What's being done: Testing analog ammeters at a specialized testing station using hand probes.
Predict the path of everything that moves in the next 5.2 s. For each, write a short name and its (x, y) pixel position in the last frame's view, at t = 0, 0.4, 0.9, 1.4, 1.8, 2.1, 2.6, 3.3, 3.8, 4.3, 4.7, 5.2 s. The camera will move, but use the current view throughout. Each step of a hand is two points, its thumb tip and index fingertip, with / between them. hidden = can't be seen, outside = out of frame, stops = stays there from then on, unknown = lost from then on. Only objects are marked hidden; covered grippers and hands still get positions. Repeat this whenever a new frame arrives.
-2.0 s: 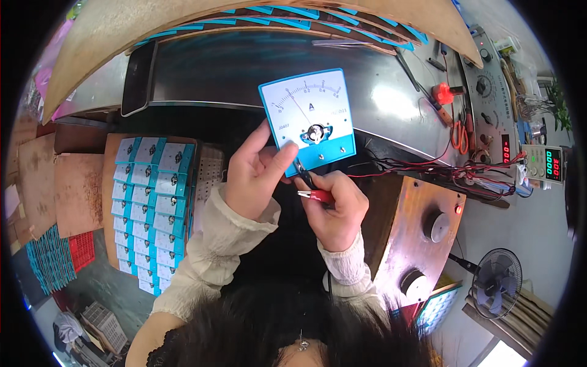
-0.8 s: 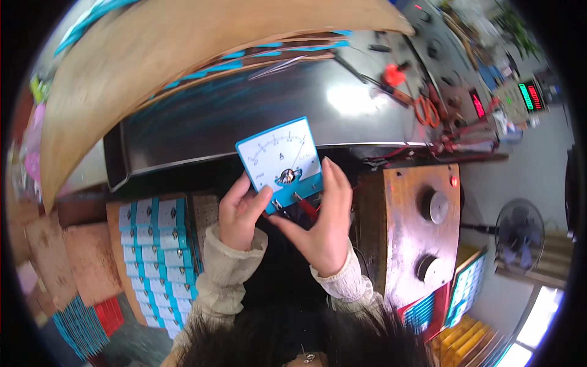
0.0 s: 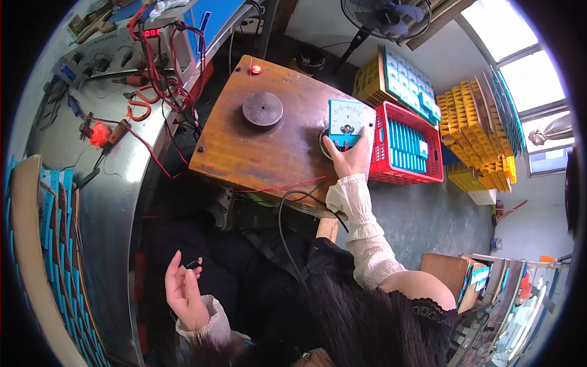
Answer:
blue and white analog ammeter: (347, 123) (343, 124) (343, 124) (326, 109) (286, 78) (245, 103) (158, 292) (158, 288) (156, 292) (157, 285) (148, 303) outside
red alligator clip test lead: (347, 148) (345, 147) (345, 147) (330, 134) (291, 179) (253, 224) (194, 297) (193, 288) (192, 290) (192, 288) (195, 282) (192, 278)
black alligator clip test lead: hidden hidden hidden hidden hidden hidden (192, 318) (194, 309) (192, 311) (196, 305) (185, 315) (188, 285)
small black adjusting tool: (193, 264) (209, 266) (205, 275) (200, 284) (192, 290) (185, 295) hidden hidden hidden hidden hidden hidden
left hand: (190, 271)/(178, 252) (209, 273)/(195, 254) (230, 283)/(217, 265) (186, 274)/(177, 263) (188, 299)/(174, 292) (188, 289)/(174, 281) (172, 317)/(157, 306) (175, 311)/(159, 301) (174, 315)/(159, 304) (175, 308)/(161, 297) (167, 319)/(155, 309) outside
right hand: (326, 140)/(367, 129) (324, 140)/(365, 127) (326, 140)/(365, 126) (307, 131)/(348, 109) (265, 103)/(288, 78) (233, 143)/(248, 100) (202, 306)/(194, 294) (198, 294)/(193, 284) (197, 297)/(192, 287) (198, 293)/(191, 284) (202, 285)/(196, 279) (196, 285)/(192, 281)

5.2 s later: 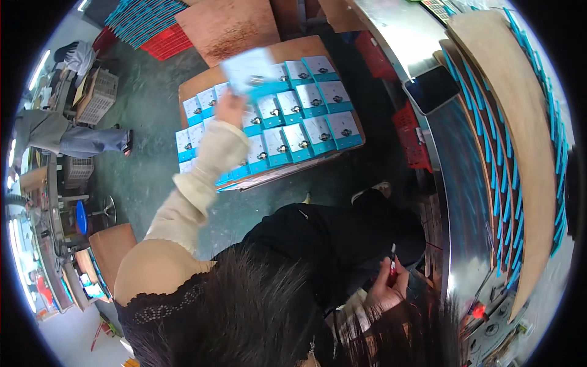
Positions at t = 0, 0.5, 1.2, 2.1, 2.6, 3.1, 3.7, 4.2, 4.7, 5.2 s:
blue and white analog ammeter: (252, 73) (159, 119) hidden hidden hidden hidden (290, 204) (290, 204) hidden hidden
blue and white analog ammeter: hidden hidden (554, 107) (549, 91) (487, 49) (377, 75) (442, 262) (440, 256) (436, 255) outside
blue and white analog ammeter: hidden hidden (564, 166) (563, 176) (552, 180) stops
red alligator clip test lead: (393, 268) (384, 266) (389, 267) (389, 291) (385, 281) (393, 284) (396, 291) (408, 296) (412, 287) hidden
black alligator clip test lead: (393, 255) (383, 254) (392, 260) (393, 285) (388, 275) (394, 278) (405, 274) (405, 272) (404, 268) hidden
left hand: (245, 95)/(244, 92) (155, 130)/(152, 128) outside (544, 125)/(556, 162) (498, 19)/(467, 6) (384, 109)/(381, 71) (428, 265)/(440, 241) (429, 256)/(435, 237) (424, 256)/(435, 238) (402, 283)/(420, 277)
right hand: (387, 262)/(390, 260) (379, 259)/(387, 257) (386, 266)/(393, 269) (386, 289)/(391, 293) (381, 281)/(387, 284) (391, 278)/(398, 283) (393, 278)/(403, 286) (404, 294)/(408, 302) (402, 276)/(436, 294) (352, 360)/outside

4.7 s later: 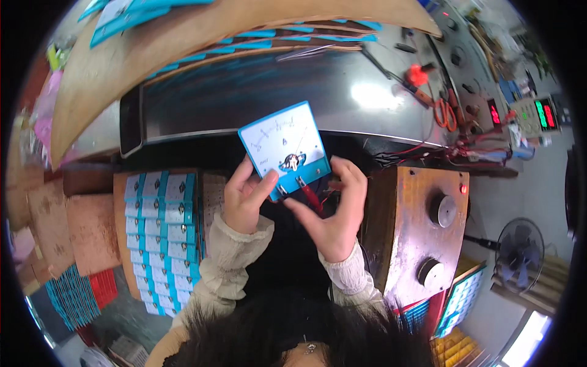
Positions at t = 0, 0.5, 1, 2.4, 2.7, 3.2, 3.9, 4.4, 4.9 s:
blue and white analog ammeter: (285, 150) (449, 251) (445, 268) (449, 266) (442, 232) (277, 162) (288, 164) (291, 159) (307, 166)
red alligator clip test lead: (310, 195) hidden hidden hidden hidden (299, 205) (305, 207) (310, 201) (322, 208)
black alligator clip test lead: (286, 197) hidden hidden hidden hidden (268, 209) (275, 209) (279, 207) (292, 210)
small black adjusting tool: hidden (326, 182) (333, 180) (330, 193) (336, 205) hidden hidden hidden hidden
left hand: (275, 172)/(269, 145) (319, 192)/(325, 162) (325, 191)/(336, 165) (323, 207)/(333, 183) (338, 215)/(347, 193) (262, 189)/(257, 162) (269, 185)/(270, 163) (273, 180)/(274, 161) (289, 187)/(292, 169)
right hand: (294, 202)/(336, 160) (427, 244)/(448, 262) (430, 257)/(444, 281) (432, 258)/(446, 276) (415, 229)/(447, 242) (288, 217)/(293, 203) (304, 216)/(311, 204) (309, 210)/(317, 198) (298, 220)/(360, 178)

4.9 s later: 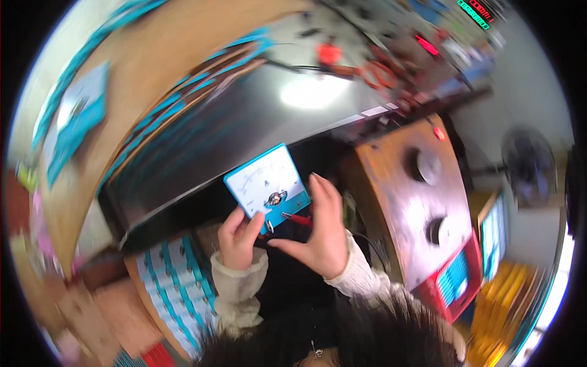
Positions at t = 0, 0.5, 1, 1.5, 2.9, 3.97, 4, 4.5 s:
blue and white analog ammeter: (269, 188) (455, 219) (445, 202) (250, 188) (258, 188) (140, 290) (139, 289) (139, 261)
red alligator clip test lead: (299, 219) (290, 220) (281, 220) (272, 221) (283, 223) (288, 202) (292, 199) (333, 196)
black alligator clip test lead: (272, 233) (266, 234) (260, 235) (254, 236) (260, 237) (276, 203) (280, 198) (321, 194)
left hand: (260, 214)/(257, 197) (298, 214)/(293, 184) (297, 208)/(297, 187) (236, 219)/(226, 201) (244, 219)/(234, 196) (149, 294)/(148, 296) (144, 297)/(144, 299) (146, 270)/(147, 271)
right hand: (281, 239)/(317, 178) (445, 218)/(471, 231) (429, 204)/(462, 210) (270, 231)/(274, 208) (282, 231)/(285, 217) (281, 211)/(281, 202) (284, 205)/(283, 197) (324, 200)/(325, 192)

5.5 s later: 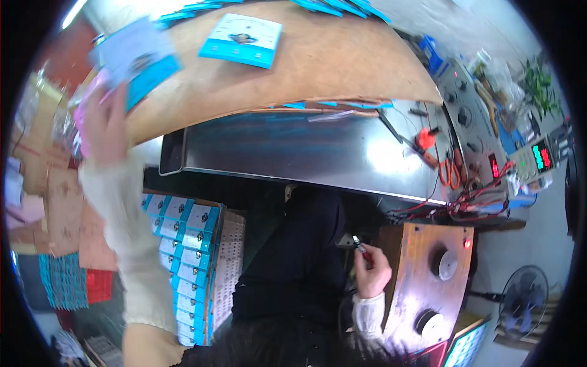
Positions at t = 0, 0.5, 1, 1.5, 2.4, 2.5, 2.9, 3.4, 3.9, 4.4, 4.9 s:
blue and white analog ammeter: (138, 62) (299, 187) (297, 189) (294, 191) (436, 317) (434, 314) (434, 312) (433, 312) (435, 308) (454, 261) (340, 221)
red alligator clip test lead: (365, 253) (333, 257) (320, 240) (314, 230) hidden hidden hidden hidden (425, 319) (394, 295) (337, 251)
black alligator clip test lead: (359, 245) (318, 238) (292, 234) (294, 234) hidden hidden hidden hidden hidden hidden hidden
small black adjusting tool: hidden hidden hidden hidden (341, 238) (342, 235) (345, 249) (344, 248) (332, 243) (300, 238) hidden
left hand: (124, 83)/(115, 83) (284, 210)/(278, 188) (279, 210)/(274, 189) (281, 213)/(275, 191) (330, 252)/(342, 227) (331, 250)/(345, 226) (335, 261)/(349, 240) (334, 259)/(348, 238) (323, 257)/(335, 232) (296, 251)/(303, 232) (320, 244)/(320, 226)
right hand: (358, 252)/(364, 247) (313, 248)/(326, 242) (309, 245)/(325, 235) (309, 238)/(321, 232) (428, 308)/(441, 332) (425, 306)/(439, 329) (427, 304)/(439, 329) (426, 303)/(439, 329) (427, 299)/(444, 324) (441, 256)/(458, 272) (316, 243)/(368, 217)

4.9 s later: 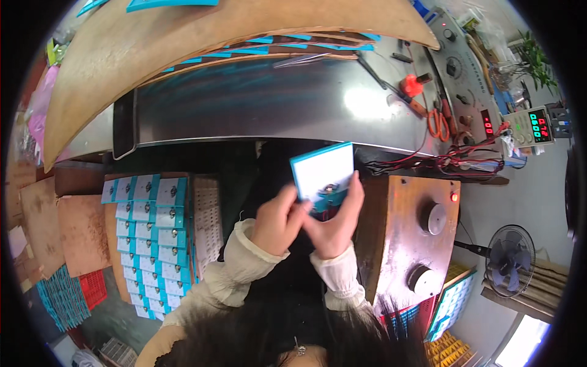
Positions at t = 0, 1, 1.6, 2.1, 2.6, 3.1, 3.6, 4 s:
blue and white analog ammeter: (325, 177) (279, 171) (270, 167) (296, 159) (97, 212) (104, 209) (94, 223) (94, 223)
blue and white analog ammeter: (172, 3) (172, 3) (172, 3) (172, 3) (172, 3) (172, 3) (172, 3) outside
red alligator clip test lead: (326, 213) (290, 213) (291, 209) (348, 219) (318, 207) (357, 197) (336, 196) (313, 205)
black alligator clip test lead: hidden (268, 218) (270, 216) (295, 212) (305, 198) (347, 188) (327, 189) (299, 198)
left hand: (306, 207)/(304, 186) (257, 197)/(255, 168) (256, 194)/(250, 168) (279, 188)/(281, 165) (122, 223)/(115, 224) (126, 215)/(124, 218) (65, 202)/(59, 200) (139, 10)/outside
right hand: (300, 205)/(358, 174) (286, 221)/(292, 210) (289, 218)/(296, 207) (345, 223)/(349, 217) (304, 207)/(308, 200) (343, 196)/(349, 191) (326, 195)/(334, 190) (301, 204)/(309, 198)

